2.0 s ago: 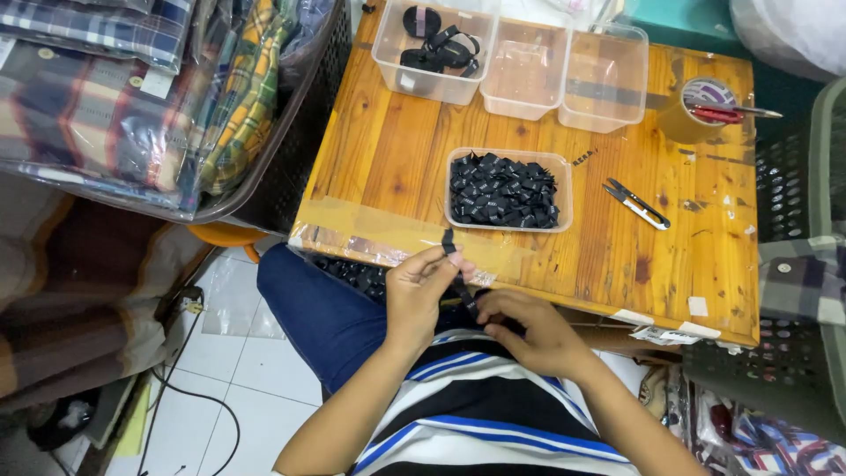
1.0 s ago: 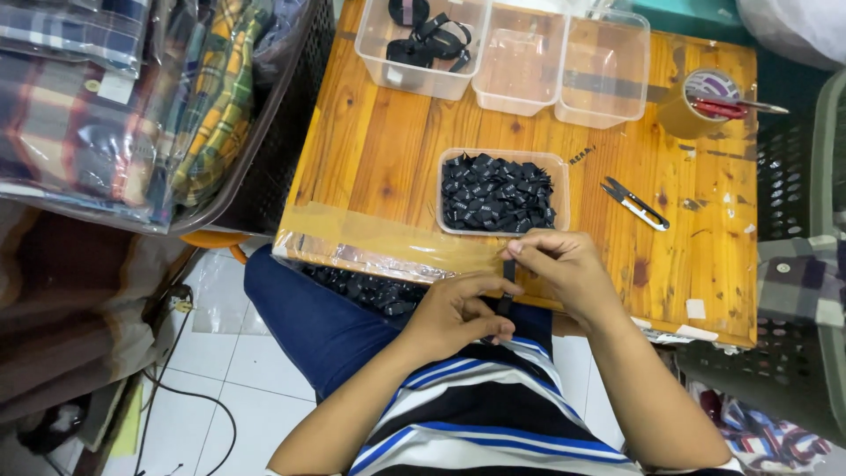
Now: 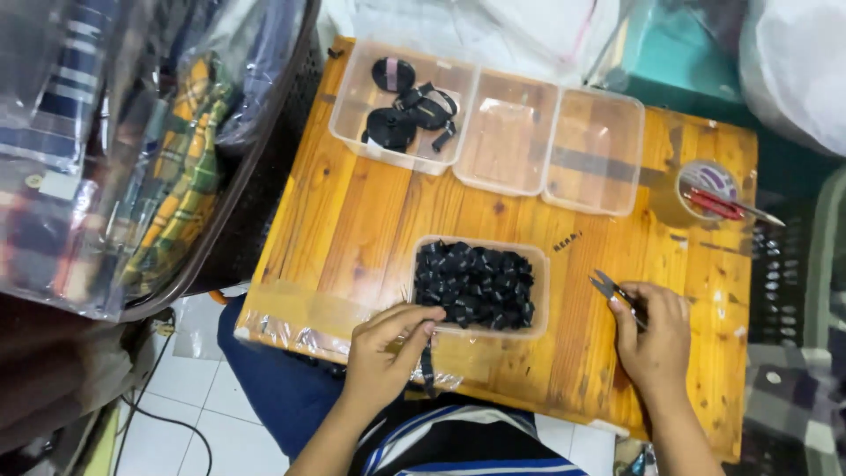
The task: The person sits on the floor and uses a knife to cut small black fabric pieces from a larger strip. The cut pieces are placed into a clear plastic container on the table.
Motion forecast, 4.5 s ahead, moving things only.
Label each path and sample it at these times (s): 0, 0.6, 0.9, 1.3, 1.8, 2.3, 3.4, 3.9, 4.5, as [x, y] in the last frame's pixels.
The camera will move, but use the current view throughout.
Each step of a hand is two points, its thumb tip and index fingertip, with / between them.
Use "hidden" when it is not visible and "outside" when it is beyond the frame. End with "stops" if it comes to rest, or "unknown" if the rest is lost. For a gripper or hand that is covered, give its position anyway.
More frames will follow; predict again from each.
black fabric label strip: [427, 366] [425, 359] [426, 410] [431, 384] [450, 369] [474, 378] [482, 379] [490, 378] [493, 382]
black and silver thread snips: [623, 299] [600, 286] [532, 277] [562, 296] [523, 363] [506, 376] [508, 376] [511, 382] [513, 388]
clear plastic container of black fabric pieces: [480, 286] [480, 286] [447, 292] [453, 342] [455, 330] stops
left hand: [431, 324]/[444, 315] [415, 316]/[425, 309] [414, 371]/[419, 365] [443, 386]/[442, 354] [454, 377]/[457, 346] [484, 396]/[480, 352] [487, 388]/[489, 367] [493, 387]/[494, 375] [494, 394]/[497, 385]
right hand: [617, 302]/[624, 291] [606, 285]/[587, 292] [504, 300]/[516, 279] [548, 295]/[554, 308] [530, 356]/[514, 382] [512, 359]/[520, 405] [509, 360]/[531, 402] [509, 366]/[538, 404] [511, 366]/[544, 403]

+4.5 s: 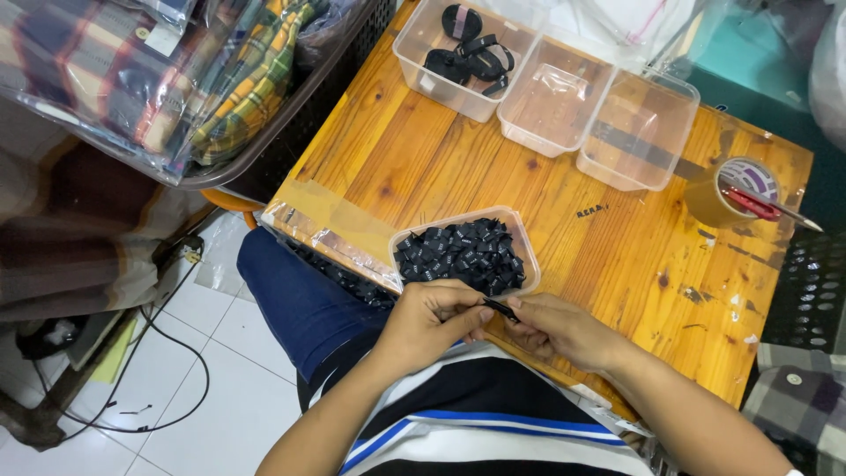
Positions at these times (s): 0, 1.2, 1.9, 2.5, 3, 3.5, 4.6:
black and silver thread snips: [508, 312] [795, 237] [540, 274] [540, 263] [512, 305] [507, 312] [537, 296]
left hand: [488, 314]/[492, 306] [499, 317]/[498, 281] [500, 318]/[497, 277] [495, 336]/[500, 292] [489, 332]/[494, 281] [485, 336]/[492, 290] [490, 340]/[493, 280]
right hand: [509, 295]/[534, 333] [775, 190]/[772, 202] [494, 290]/[494, 283] [496, 268]/[497, 278] [520, 291]/[534, 334] [508, 289]/[525, 344] [490, 302]/[496, 275]

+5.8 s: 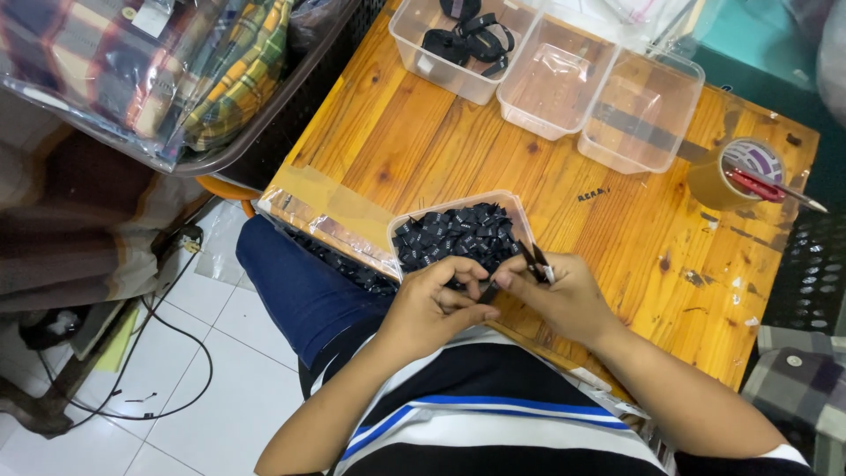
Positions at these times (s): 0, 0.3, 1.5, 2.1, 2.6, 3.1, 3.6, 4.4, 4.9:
black and silver thread snips: [537, 264] [544, 256] [508, 297] [535, 263] [533, 254] [522, 277] [535, 263] [510, 292] [507, 297]
left hand: [493, 316]/[486, 277] [497, 332]/[495, 284] [488, 323]/[493, 277] [490, 324]/[494, 260] [494, 326]/[490, 250] [485, 314]/[464, 218] [494, 322]/[487, 273] [491, 315]/[491, 267] [490, 319]/[493, 277]
right hand: [490, 274]/[487, 274] [500, 267]/[497, 269] [511, 275]/[530, 327] [504, 282]/[502, 274] [500, 263]/[497, 260] [481, 298]/[482, 289] [501, 272]/[500, 270] [520, 274]/[530, 321] [508, 271]/[527, 321]

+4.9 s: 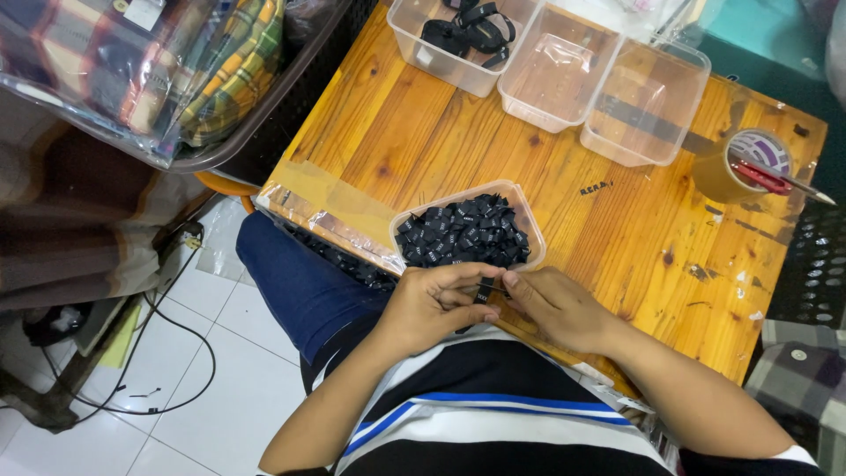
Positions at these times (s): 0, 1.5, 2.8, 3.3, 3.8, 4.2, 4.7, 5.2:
black and silver thread snips: [508, 294] [524, 279] [508, 287] stops
left hand: [491, 316]/[494, 273] [491, 314]/[476, 224] [492, 310]/[491, 264] stops
right hand: [509, 267]/[529, 318] [484, 300]/[484, 294] [511, 267]/[528, 315] [505, 272]/[528, 318] [508, 267]/[529, 318] [508, 269]/[526, 320] stops

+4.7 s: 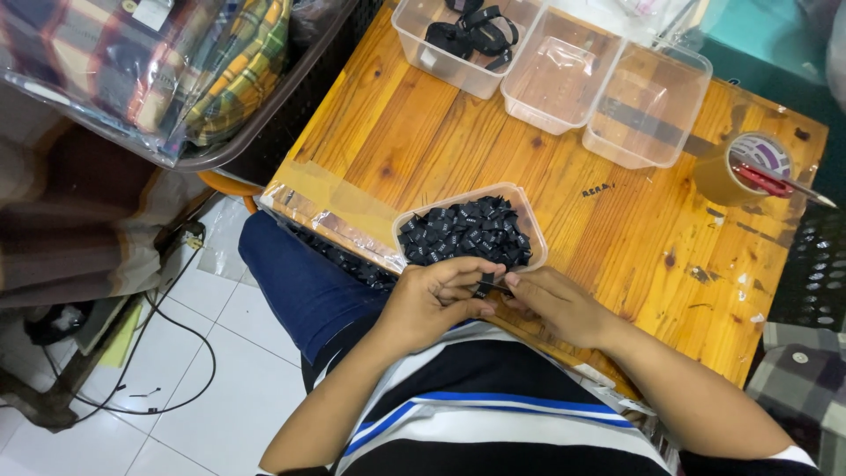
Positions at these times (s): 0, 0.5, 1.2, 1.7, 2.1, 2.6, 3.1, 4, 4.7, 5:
black fabric label strip: [484, 286] [483, 286] [482, 285] [480, 292] [486, 306] [480, 299] [483, 300] [491, 285] stops
black and silver thread snips: [509, 292] [508, 291] [505, 289] [508, 279] [533, 290] [533, 255] [529, 280] [558, 244] [514, 281] [513, 283]
left hand: [494, 309]/[498, 266] [491, 313]/[495, 268] [489, 312]/[493, 269] [493, 315]/[494, 258] [494, 327]/[496, 262] [492, 319]/[458, 215] [492, 313]/[471, 211] [497, 314]/[503, 267] [494, 313]/[496, 255] [494, 315]/[497, 261]
right hand: [509, 267]/[526, 319] [509, 274]/[531, 321] [508, 272]/[530, 319] [516, 268]/[527, 312] [502, 280]/[498, 270] [511, 246]/[504, 235] [485, 296]/[485, 294] [535, 246]/[520, 242] [519, 268]/[530, 317] [518, 266]/[538, 316]

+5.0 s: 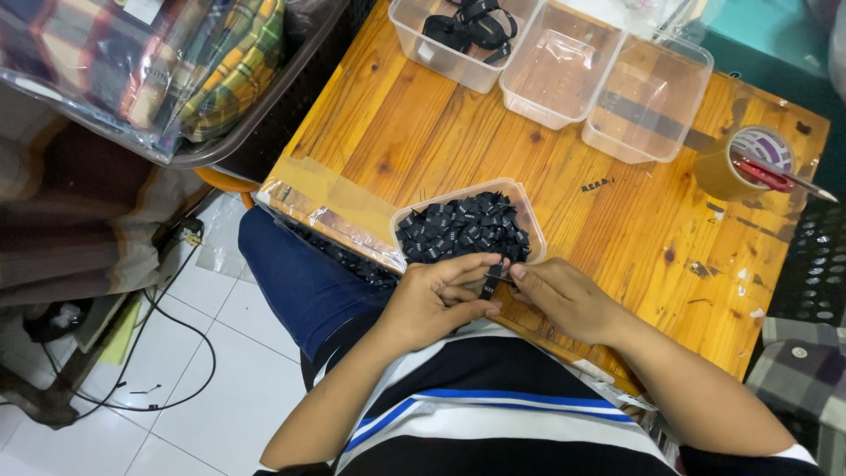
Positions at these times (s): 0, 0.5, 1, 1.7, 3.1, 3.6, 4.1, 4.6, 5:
black fabric label strip: [490, 283] [487, 296] [484, 296] [484, 285] [484, 284] [479, 295] [484, 304] [478, 295] [482, 296]
black and silver thread snips: [512, 280] [553, 271] [546, 252] [535, 268] [508, 283] [506, 286] [540, 291] [542, 253] [526, 287]
left hand: [493, 312]/[496, 258] [495, 317]/[498, 250] [492, 316]/[488, 240] [492, 305]/[485, 240] [494, 309]/[496, 267] [498, 311]/[501, 262] [496, 318]/[499, 259] [488, 310]/[472, 222] [487, 311]/[482, 220]
right hand: [517, 264]/[537, 314] [497, 293]/[517, 263] [515, 245]/[512, 238] [496, 278]/[500, 275] [513, 264]/[534, 313] [509, 271]/[533, 319] [507, 275]/[499, 262] [516, 248]/[510, 242] [487, 285]/[485, 284]

